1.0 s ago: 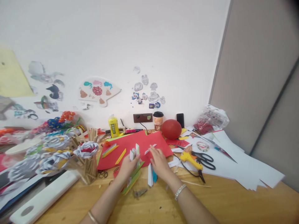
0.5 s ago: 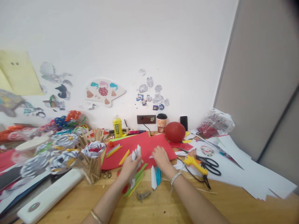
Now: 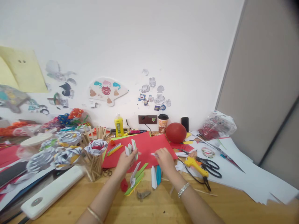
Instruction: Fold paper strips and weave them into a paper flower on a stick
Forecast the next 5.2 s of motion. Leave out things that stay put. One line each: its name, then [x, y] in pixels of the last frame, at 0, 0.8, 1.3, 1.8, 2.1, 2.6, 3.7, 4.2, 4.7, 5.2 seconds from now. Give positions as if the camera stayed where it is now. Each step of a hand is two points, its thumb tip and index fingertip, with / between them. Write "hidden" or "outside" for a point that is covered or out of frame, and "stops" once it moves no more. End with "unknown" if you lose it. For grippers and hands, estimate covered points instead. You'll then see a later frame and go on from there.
bundle of folded white and green paper strips: [132, 150] [131, 150] [137, 153] [140, 155] [146, 160] [147, 160] [146, 163] [145, 164] [145, 162] [146, 160]
folded white paper strip: [154, 154] [146, 149] [145, 151] [144, 153] [150, 156] hidden hidden hidden hidden hidden
left hand: [138, 149]/[139, 154] [137, 148]/[138, 154] [144, 151]/[140, 161] [146, 154]/[143, 162] [153, 162]/[150, 169] [153, 164]/[148, 171] [147, 155]/[150, 165] [148, 155]/[149, 165] stops
right hand: [156, 155]/[154, 155] [149, 152]/[146, 148] [148, 157]/[143, 150] [149, 156]/[143, 152] [151, 153]/[150, 154] [152, 153]/[152, 157] [149, 157]/[151, 163] [149, 158]/[150, 163] [148, 159]/[150, 161] [147, 159]/[149, 156]

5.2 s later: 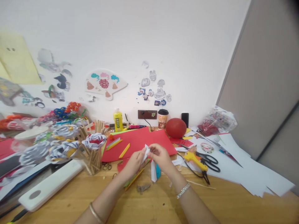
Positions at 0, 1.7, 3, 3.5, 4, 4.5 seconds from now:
bundle of folded white and green paper strips: [146, 154] [151, 149] [151, 152] [150, 152] [149, 153] [151, 155]
left hand: [148, 148]/[147, 160] [152, 151]/[151, 157] [151, 155]/[153, 157] [148, 156]/[145, 160] [147, 160]/[148, 149] [146, 162]/[149, 163]
right hand: [147, 153]/[149, 150] [154, 147]/[152, 141] [154, 144]/[152, 147] [155, 144]/[152, 146] [152, 147]/[150, 152] [154, 145]/[152, 147]

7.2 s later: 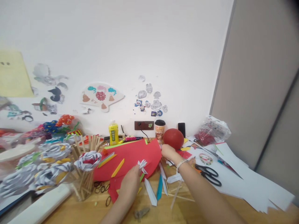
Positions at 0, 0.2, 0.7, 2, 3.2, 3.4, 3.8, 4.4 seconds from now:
bundle of folded white and green paper strips: [142, 167] [141, 166] [139, 164] [153, 174] [157, 174] [157, 173] [157, 169] [156, 170]
thin wire: hidden hidden [159, 150] [175, 148] [160, 155] [159, 156] [159, 155] [161, 159]
left hand: [139, 171]/[142, 169] [140, 166]/[143, 164] [142, 164]/[143, 166] [157, 177]/[159, 184] [158, 177]/[159, 178] [154, 182]/[156, 171] [147, 181]/[153, 172] [154, 176]/[155, 172]

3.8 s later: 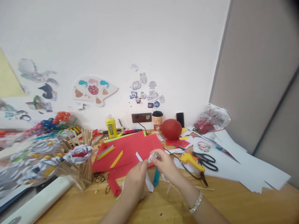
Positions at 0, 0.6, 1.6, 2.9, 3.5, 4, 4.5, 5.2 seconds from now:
bundle of folded white and green paper strips: [152, 159] [151, 160] [143, 156] [155, 172] [141, 158] [146, 157] [151, 164] [153, 163]
thin wire: [154, 146] [155, 149] [150, 159] [152, 167] [150, 165] [148, 164] [147, 161] [147, 159]
left hand: [143, 170]/[149, 162] [149, 166]/[150, 161] [144, 157]/[146, 167] [154, 173]/[150, 183] [141, 160]/[143, 166] [146, 159]/[144, 169] [149, 165]/[147, 174] [145, 167]/[148, 175]
right hand: [151, 157]/[151, 155] [156, 156]/[156, 155] [152, 158]/[150, 163] [155, 168]/[153, 167] [143, 159]/[138, 157] [149, 164]/[151, 166] [157, 169]/[157, 170] [147, 154]/[151, 158]

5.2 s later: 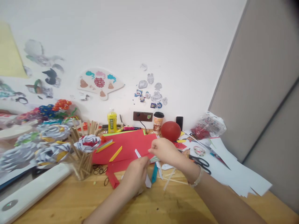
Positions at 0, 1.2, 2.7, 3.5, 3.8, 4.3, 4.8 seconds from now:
bundle of folded white and green paper strips: [153, 160] [159, 165] [148, 153] [163, 171] [157, 164] [150, 155] [159, 162]
thin wire: [149, 155] hidden [148, 160] hidden hidden [150, 161] hidden
left hand: [146, 163]/[148, 171] [158, 167]/[154, 175] [147, 155]/[147, 162] [157, 172]/[158, 181] [146, 165]/[149, 167] [147, 158]/[148, 164] [156, 164]/[154, 173]
right hand: [149, 151]/[153, 154] [159, 173]/[159, 173] [150, 161]/[149, 167] [161, 166]/[163, 166] [154, 158]/[152, 161] [155, 165]/[155, 173] [159, 168]/[157, 170]

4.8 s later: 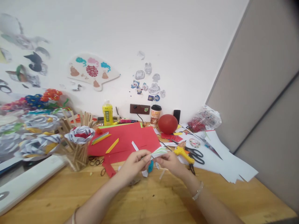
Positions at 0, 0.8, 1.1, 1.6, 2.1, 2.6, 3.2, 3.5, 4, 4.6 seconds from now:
bundle of folded white and green paper strips: [156, 154] [151, 149] [150, 147] [148, 146] [153, 149] [153, 150] [159, 157] [158, 164] [155, 167] [156, 150]
left hand: [153, 156]/[150, 164] [143, 160]/[148, 159] [144, 154]/[148, 160] [144, 149]/[146, 154] [145, 156]/[150, 156] [148, 155]/[151, 154] [155, 159]/[152, 166] [156, 165]/[155, 171] [154, 165]/[154, 168] [152, 157]/[153, 161]

